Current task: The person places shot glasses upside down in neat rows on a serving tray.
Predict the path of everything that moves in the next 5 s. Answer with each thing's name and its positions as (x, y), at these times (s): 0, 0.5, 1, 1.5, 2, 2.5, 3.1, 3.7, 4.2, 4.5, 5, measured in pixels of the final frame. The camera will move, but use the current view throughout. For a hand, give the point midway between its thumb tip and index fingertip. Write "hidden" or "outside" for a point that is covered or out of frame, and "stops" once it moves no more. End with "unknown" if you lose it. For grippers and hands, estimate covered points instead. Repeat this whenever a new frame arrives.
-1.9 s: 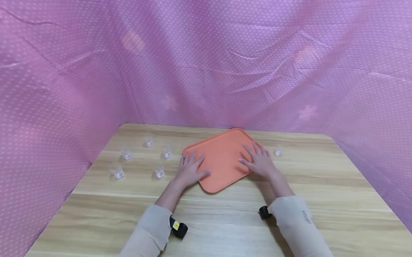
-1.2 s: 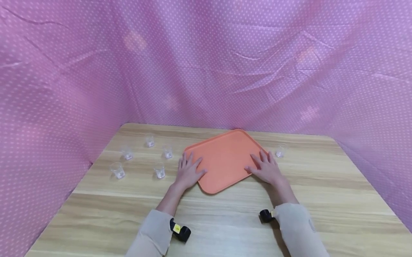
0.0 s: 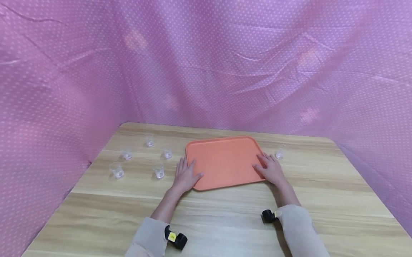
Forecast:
left hand: (196, 166) (194, 163) (196, 162) (195, 162) (195, 162) (192, 158) (186, 155) stops
right hand: (252, 160) (253, 165) (255, 162) (254, 163) (255, 164) (264, 156) (281, 149) (277, 152) stops

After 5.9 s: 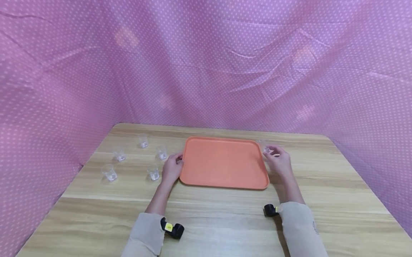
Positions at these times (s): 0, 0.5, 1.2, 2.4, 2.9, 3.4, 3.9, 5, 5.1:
clear shot glass: (265, 148) (262, 150) (255, 155) stops
right hand: (262, 150) (260, 147) (252, 150) (265, 153) (261, 160) stops

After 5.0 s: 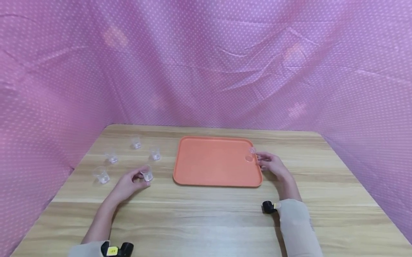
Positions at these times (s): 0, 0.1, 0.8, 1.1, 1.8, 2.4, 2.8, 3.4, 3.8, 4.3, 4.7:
clear shot glass: (147, 173) (147, 173) (147, 173) (147, 175) (151, 172) (171, 158) (186, 152) (204, 152) (213, 153) (221, 154) (226, 150)
left hand: (147, 175) (147, 175) (146, 177) (145, 177) (151, 172) (171, 159) (185, 155) (202, 154) (211, 154) (220, 154) (223, 152)

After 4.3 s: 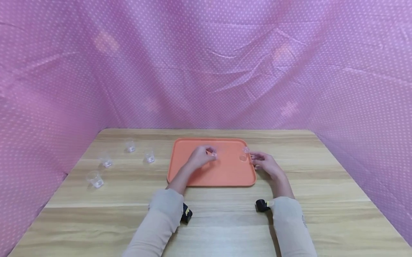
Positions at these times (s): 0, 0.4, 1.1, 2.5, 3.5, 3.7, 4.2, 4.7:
clear shot glass: (215, 154) (220, 150) (225, 154) (236, 153) stops
left hand: (214, 154) (216, 152) (223, 146) (236, 148) (202, 137) (187, 137) (154, 138) (144, 146)

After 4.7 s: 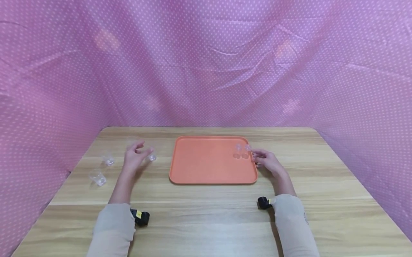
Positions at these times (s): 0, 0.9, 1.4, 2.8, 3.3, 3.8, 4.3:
clear shot glass: (151, 155) (151, 154) (151, 155) (177, 145) (191, 142) (204, 143) (207, 144)
left hand: (145, 145) (151, 155) (151, 156) (176, 145) (190, 143) (204, 145) (206, 146)

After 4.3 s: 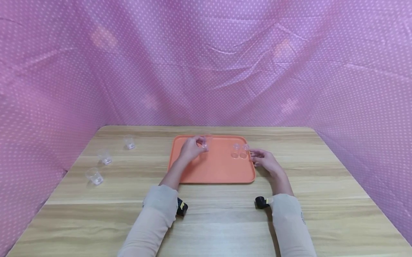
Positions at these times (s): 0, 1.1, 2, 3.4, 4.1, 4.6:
clear shot glass: (205, 143) (217, 149) (226, 150) stops
left hand: (204, 146) (216, 142) (225, 145) (201, 131) (133, 130) (126, 139)

